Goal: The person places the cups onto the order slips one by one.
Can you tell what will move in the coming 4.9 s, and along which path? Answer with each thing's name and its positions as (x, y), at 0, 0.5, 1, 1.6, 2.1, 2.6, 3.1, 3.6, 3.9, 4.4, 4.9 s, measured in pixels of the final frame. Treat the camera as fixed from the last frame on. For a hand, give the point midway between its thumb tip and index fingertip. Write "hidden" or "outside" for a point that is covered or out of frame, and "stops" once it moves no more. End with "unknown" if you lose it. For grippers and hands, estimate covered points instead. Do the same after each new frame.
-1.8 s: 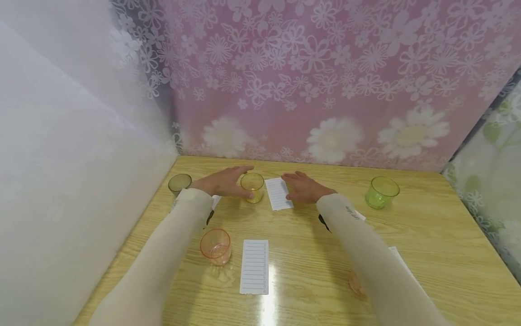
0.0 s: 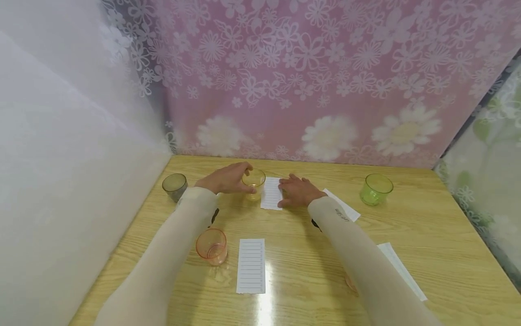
yellow transparent cup: (254, 184) (264, 184) (272, 188) (276, 188) (271, 188) stops
white lined order slip: (272, 194) (272, 198) (272, 204) stops
left hand: (261, 180) (271, 180) (277, 183) (279, 184) (277, 179) (249, 169) (223, 165) (205, 166) (198, 170) (191, 175) (188, 179)
right hand: (283, 195) (283, 197) (283, 198) (282, 197) (286, 193) (279, 177) (255, 176) (238, 180) (227, 184) (219, 190) (215, 196)

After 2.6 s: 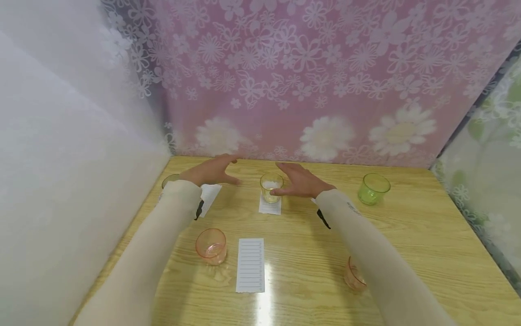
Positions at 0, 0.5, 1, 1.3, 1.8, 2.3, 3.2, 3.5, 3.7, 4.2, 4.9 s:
dark gray transparent cup: (169, 180) (169, 180) (169, 180) (169, 180) (169, 180) (169, 180) (175, 185) (175, 185) (174, 186) (180, 183) (195, 184)
left hand: (248, 169) (222, 165) (204, 166) (197, 171) (191, 175) (187, 179) (183, 181) (182, 182) (182, 183) (188, 180) (204, 180)
right hand: (278, 177) (254, 176) (237, 180) (226, 184) (218, 190) (214, 196) (214, 198) (215, 199) (216, 198) (221, 198) (228, 200)

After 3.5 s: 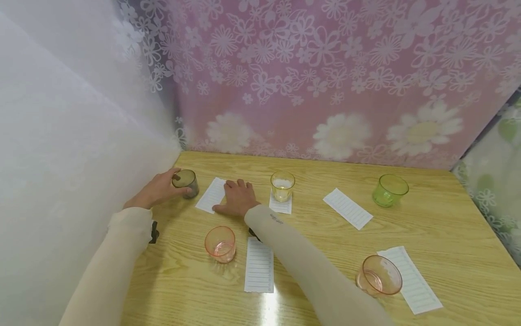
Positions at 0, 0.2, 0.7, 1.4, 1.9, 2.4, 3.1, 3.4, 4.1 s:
dark gray transparent cup: (186, 184) (185, 184) (191, 181) (206, 182) (217, 186) (226, 189) stops
white lined order slip: (212, 195) (212, 195) (217, 197) (224, 199) (226, 203) (226, 206) stops
left hand: (192, 179) (192, 179) (199, 176) (214, 178) (224, 182) (232, 184) (234, 186) (234, 186) (230, 178)
right hand: (225, 196) (226, 196) (231, 196) (237, 198) stops

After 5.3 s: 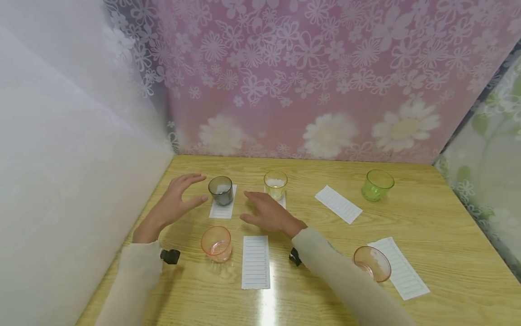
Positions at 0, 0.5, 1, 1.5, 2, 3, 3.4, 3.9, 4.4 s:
pink transparent cup: (217, 244) (217, 244) (217, 244) (217, 244) (217, 244) (217, 243) (227, 237) (238, 237) (244, 240)
left hand: (212, 187) (213, 198) (214, 209) (216, 223) (223, 237) (228, 241) (237, 236) (247, 236) (252, 240)
right hand: (248, 203) (253, 210) (257, 218) (258, 230) (264, 243) (268, 255) unknown

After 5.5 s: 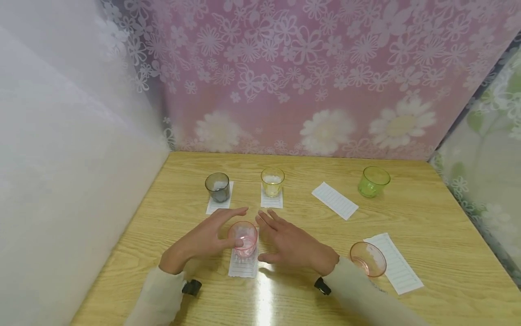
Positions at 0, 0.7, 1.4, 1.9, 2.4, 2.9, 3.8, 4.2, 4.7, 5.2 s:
white lined order slip: (395, 263) (395, 263) (395, 263) (395, 263) (395, 263) (395, 261) (390, 261) (377, 262) (366, 270) (361, 272)
left hand: (252, 224) (286, 210) (332, 216) (354, 228) (370, 247) (374, 258) stops
right hand: (264, 236) (301, 207) (346, 201) (369, 210) (382, 229) (396, 246) (394, 256) (380, 255) (372, 256) (368, 253)

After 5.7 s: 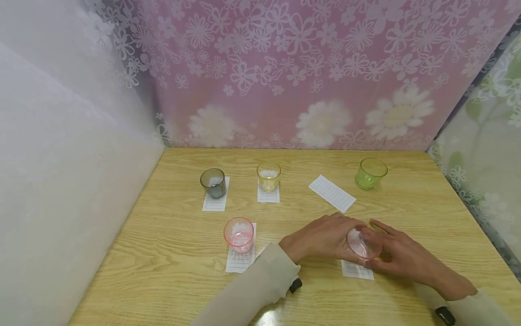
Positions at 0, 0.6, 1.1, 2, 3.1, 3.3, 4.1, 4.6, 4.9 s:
green transparent cup: (370, 174) (370, 174) (370, 174) (370, 174) (369, 173) (369, 173) (355, 170) (344, 175) (342, 179)
left hand: (373, 247) (373, 235) (352, 211) (336, 188) (330, 194) (329, 194) (329, 190) stops
right hand: (365, 249) (366, 245) (385, 222) (394, 169) (375, 170) (374, 170) (360, 168) (350, 173) (347, 176)

